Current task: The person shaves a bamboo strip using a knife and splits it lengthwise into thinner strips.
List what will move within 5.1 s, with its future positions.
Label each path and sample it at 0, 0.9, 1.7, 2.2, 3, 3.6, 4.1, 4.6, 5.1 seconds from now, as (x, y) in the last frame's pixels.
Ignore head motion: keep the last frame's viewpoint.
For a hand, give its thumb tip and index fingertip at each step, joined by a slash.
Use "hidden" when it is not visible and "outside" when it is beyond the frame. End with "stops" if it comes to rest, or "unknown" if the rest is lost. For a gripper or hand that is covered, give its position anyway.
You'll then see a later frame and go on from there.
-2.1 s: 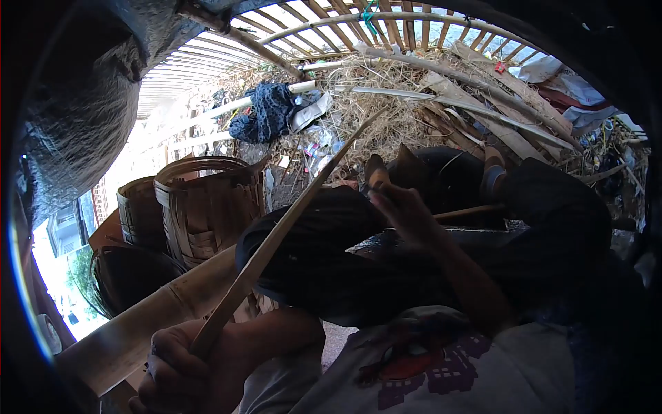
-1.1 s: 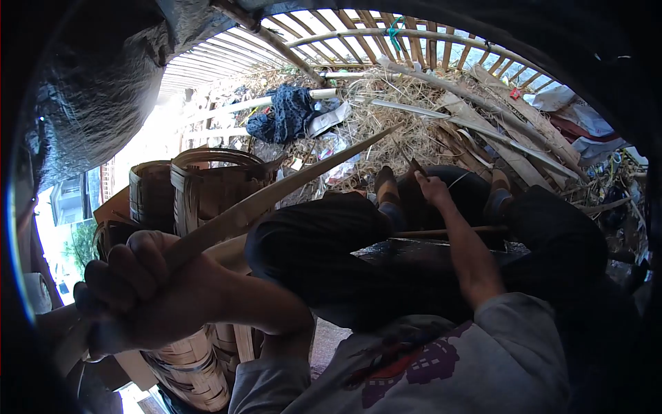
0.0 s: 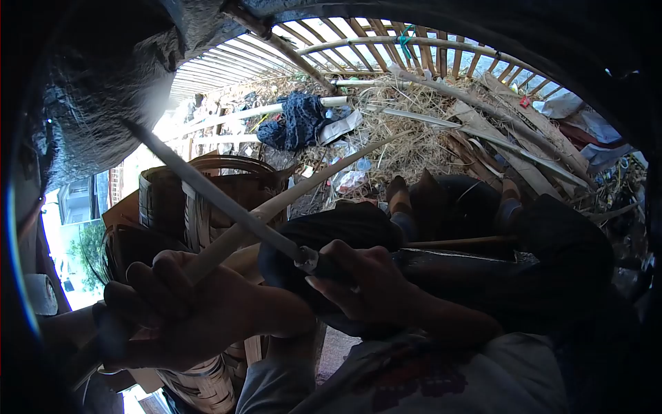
long flat bamboo strip: (238, 233) (265, 213) (277, 205) (270, 199) (217, 187) (114, 100) outside outside outside
long knife with black handle: (243, 217) (330, 176) (395, 154) (411, 165) (417, 146) (425, 97) (488, 20) hidden outside
left hand: (116, 367)/(127, 326) (109, 357)/(143, 314) (101, 353)/(141, 311) (102, 348)/(131, 308) (78, 273)/(103, 234) (125, 94)/(146, 76) (349, 2)/(322, 0) outside (531, 16)/outside
right hand: (322, 266)/(330, 252) (359, 218)/(370, 220) (406, 178)/(403, 189) (412, 180)/(412, 192) (409, 184)/(412, 188) (410, 186)/(416, 185) (500, 206)/(509, 190) (567, 184)/(576, 155) (563, 70)/(575, 34)

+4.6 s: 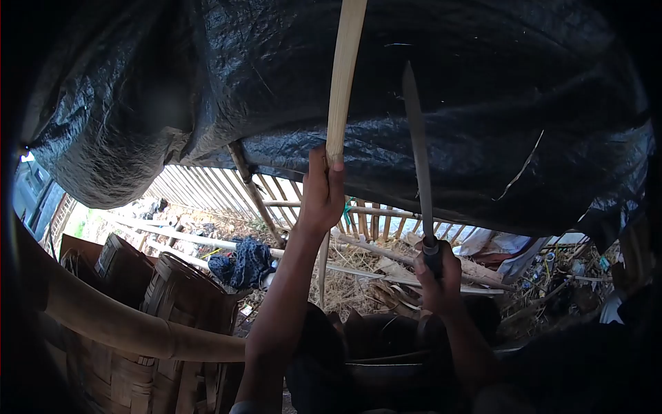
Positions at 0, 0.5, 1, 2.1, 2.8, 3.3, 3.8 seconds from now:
long flat bamboo strip: (335, 145) (415, 170) (443, 174) (469, 178) (480, 180) (431, 186) (453, 203)
long knife with black handle: (422, 171) (377, 176) (413, 181) (445, 183) (458, 185) (548, 214) (468, 184)
left hand: (335, 159)/(331, 148) (401, 191)/(411, 177) (430, 195)/(428, 195) (458, 197)/(447, 203) (463, 200)/(456, 200) (424, 200)/(418, 207) (435, 224)/(429, 227)
right hand: (413, 260)/(418, 247) (422, 213)/(428, 190) (457, 210)/(460, 201) (484, 211)/(488, 203) (495, 211)/(499, 206) (535, 220)/(535, 229) (490, 217)/(497, 212)

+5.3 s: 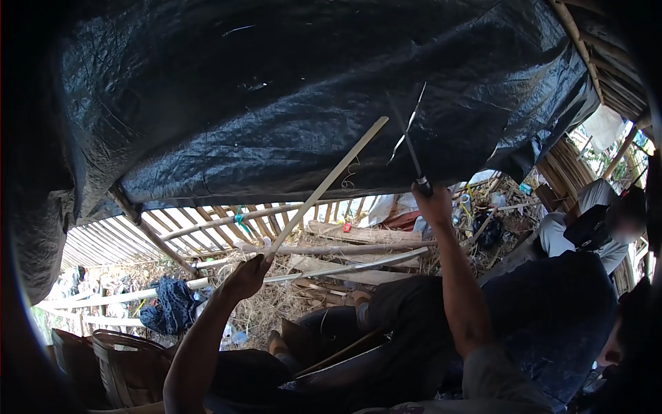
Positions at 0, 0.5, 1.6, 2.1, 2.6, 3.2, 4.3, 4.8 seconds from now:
long flat bamboo strip: (297, 217) (294, 216) (278, 229) (272, 230) (265, 238) (275, 230) (290, 227) (292, 238)
long knife with black handle: (411, 148) (332, 171) (339, 172) (332, 176) (374, 165) (313, 183) (353, 153) (306, 196)
left hand: (270, 257)/(266, 265) (264, 264)/(262, 273) (251, 282)/(247, 299) (248, 281)/(245, 299) (244, 283)/(240, 297) (259, 271)/(247, 276) (258, 272)/(254, 279) (263, 278)/(257, 282)
right hand: (416, 184)/(424, 178) (372, 199)/(379, 189) (378, 198)/(384, 187) (371, 200)/(375, 192) (379, 193)/(385, 186) (352, 208)/(358, 198) (378, 190)/(384, 182) (348, 217)/(354, 210)

